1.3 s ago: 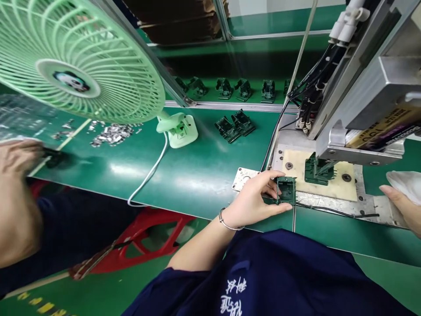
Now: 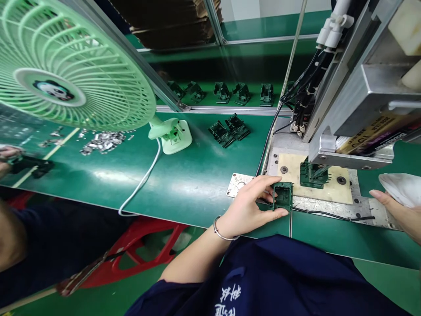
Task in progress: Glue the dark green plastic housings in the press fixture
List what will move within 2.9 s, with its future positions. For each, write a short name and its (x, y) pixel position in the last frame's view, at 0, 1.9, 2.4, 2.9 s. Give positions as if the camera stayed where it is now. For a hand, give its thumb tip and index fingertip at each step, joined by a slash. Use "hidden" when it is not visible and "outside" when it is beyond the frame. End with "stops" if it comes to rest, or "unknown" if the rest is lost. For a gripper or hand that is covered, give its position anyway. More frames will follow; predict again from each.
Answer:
dark green plastic housing: (314, 174) hidden (353, 242) (401, 251)
dark green plastic housing: (281, 197) (280, 206) (309, 204) (315, 171)
white wiping cloth: (403, 188) hidden (383, 230) outside
left hand: (287, 214)/(284, 181) (284, 228)/(274, 188) (324, 214)/(305, 186) (313, 191)/(304, 151)

